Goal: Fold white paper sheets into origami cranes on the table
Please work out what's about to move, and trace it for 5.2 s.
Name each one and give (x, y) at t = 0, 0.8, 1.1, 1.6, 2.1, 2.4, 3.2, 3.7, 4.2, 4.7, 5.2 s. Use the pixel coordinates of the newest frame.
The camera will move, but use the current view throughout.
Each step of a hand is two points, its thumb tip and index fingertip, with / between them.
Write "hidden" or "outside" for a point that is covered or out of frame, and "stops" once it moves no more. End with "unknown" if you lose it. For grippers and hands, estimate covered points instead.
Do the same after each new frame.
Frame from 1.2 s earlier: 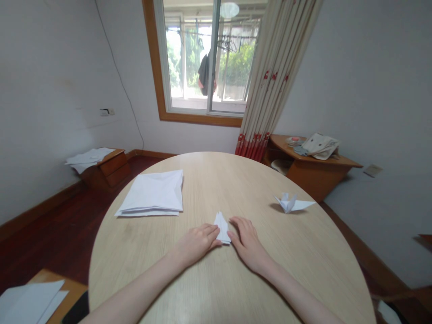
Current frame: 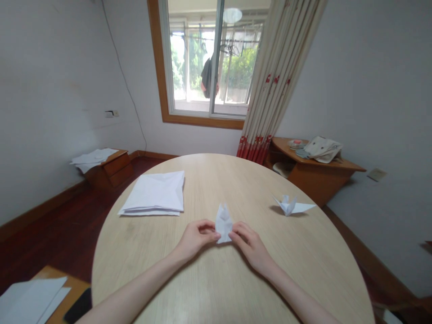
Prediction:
white origami crane: (223, 225) (221, 227) (216, 223) (217, 221) (218, 220) (220, 220) (220, 227) (219, 234) (219, 238) (222, 232) (222, 237)
left hand: (223, 236)/(218, 230) (223, 234)/(220, 233) (219, 229)/(215, 228) (219, 227)/(215, 226) (216, 224)/(216, 223) (215, 227)/(217, 226) (218, 231)/(219, 224) (218, 226)/(220, 228) (218, 229)/(216, 228) (218, 226)/(219, 231) (220, 230)/(221, 232)
right hand: (231, 231)/(231, 241) (228, 232)/(223, 237) (220, 229)/(216, 231) (222, 231)/(215, 225) (219, 234)/(214, 222) (218, 236)/(216, 226) (223, 230)/(220, 230) (221, 231)/(218, 231) (222, 235)/(220, 236) (219, 238)/(218, 230) (229, 233)/(219, 234)

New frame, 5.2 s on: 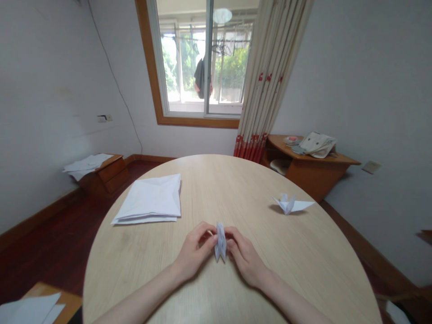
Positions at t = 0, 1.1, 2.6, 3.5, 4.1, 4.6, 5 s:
white origami crane: (221, 243) (220, 246) (224, 226) (225, 219) (225, 226) (226, 230) (225, 231)
left hand: (218, 235)/(220, 238) (217, 233)/(217, 243) (206, 219)/(202, 225) (200, 217)/(198, 226) (201, 223)/(201, 235) (205, 225)/(205, 241) (206, 227)/(206, 243)
right hand: (227, 238)/(217, 240) (221, 240)/(222, 246) (240, 221)/(237, 218) (246, 214)/(247, 225) (241, 214)/(246, 225) (243, 223)/(242, 216) (234, 232)/(230, 226)

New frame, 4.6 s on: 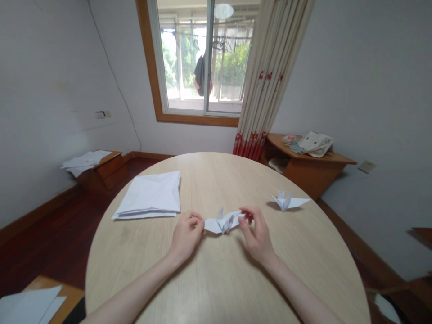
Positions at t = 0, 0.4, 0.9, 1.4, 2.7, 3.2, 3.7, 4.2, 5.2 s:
white origami crane: (224, 224) (224, 226) (224, 224) (221, 236) (222, 241) (223, 240) (221, 240) (221, 239) (217, 244)
left hand: (204, 220)/(204, 235) (205, 222)/(205, 237) (207, 224)/(204, 238) (222, 240)/(217, 228) (222, 241)/(221, 242) (222, 241)/(221, 242) (223, 239)/(218, 240) (219, 234)/(215, 243) (212, 225)/(204, 218)
right hand: (241, 218)/(240, 211) (232, 227)/(228, 221) (234, 222)/(229, 224) (229, 228)/(226, 232) (228, 228)/(229, 230) (231, 227)/(229, 226) (227, 231)/(226, 229) (227, 231)/(227, 237) (224, 232)/(221, 239)

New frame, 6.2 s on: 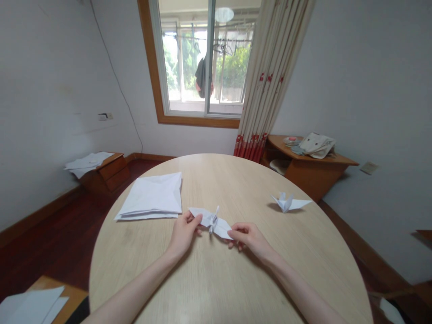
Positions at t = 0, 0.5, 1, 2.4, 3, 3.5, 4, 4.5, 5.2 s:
white origami crane: (213, 224) (218, 215) (240, 215) (291, 216) stops
left hand: (205, 215)/(204, 217) (203, 214)/(204, 213) (218, 219)/(222, 222) unknown
right hand: (225, 232)/(226, 238) (238, 214)/(237, 218) (257, 206)/(259, 213) (307, 209)/(310, 210) (318, 198)/(316, 194) (247, 183)/(244, 176) (188, 195)/(185, 194) (177, 208)/(175, 197) (179, 209)/(178, 196)

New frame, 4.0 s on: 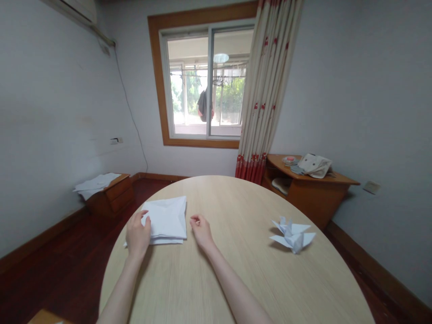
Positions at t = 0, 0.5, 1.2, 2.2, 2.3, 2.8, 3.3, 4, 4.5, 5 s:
creased white paper sheet: (162, 218) (162, 218) (162, 218) (164, 218) (164, 218) (163, 214) (166, 211) (203, 228) (226, 245) (228, 249)
left hand: (147, 216)/(148, 211) (142, 227)/(137, 225) (145, 227)/(138, 224) (142, 228)/(139, 230) (140, 228)/(139, 230) (139, 220)/(137, 222) (141, 218)/(138, 219) (181, 229)/(177, 217) (201, 232)/(198, 227) (206, 244)/(201, 222)
right hand: (193, 220)/(190, 219) (182, 233)/(181, 221) (184, 234)/(183, 221) (186, 239)/(182, 219) (186, 239)/(182, 218) (180, 233)/(179, 221) (185, 226)/(188, 216) (222, 229)/(220, 226) (246, 240)/(241, 236) (247, 243)/(241, 243)

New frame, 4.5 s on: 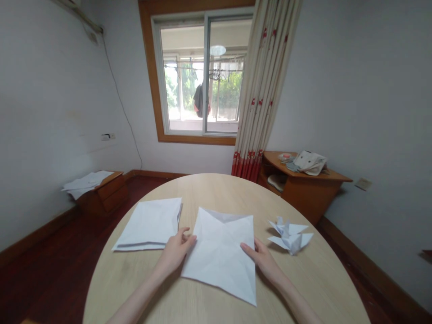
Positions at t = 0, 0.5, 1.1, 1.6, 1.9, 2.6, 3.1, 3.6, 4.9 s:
creased white paper sheet: (221, 251) (223, 257) (220, 258) (219, 263) (219, 268) (221, 278) (219, 276) (218, 271) (220, 270)
left hand: (196, 236)/(192, 230) (201, 248)/(195, 224) (198, 252)/(193, 220) (186, 232)/(196, 233) (178, 230)/(194, 241) (208, 269)/(212, 266) (212, 273)/(219, 259) (218, 276)/(216, 255) (218, 280)/(216, 252)
right hand: (243, 243)/(237, 239) (243, 247)/(237, 246) (246, 252)/(245, 224) (251, 244)/(246, 234) (264, 239)/(250, 247) (236, 275)/(227, 268) (226, 278)/(219, 258) (224, 273)/(217, 255) (224, 278)/(227, 247)

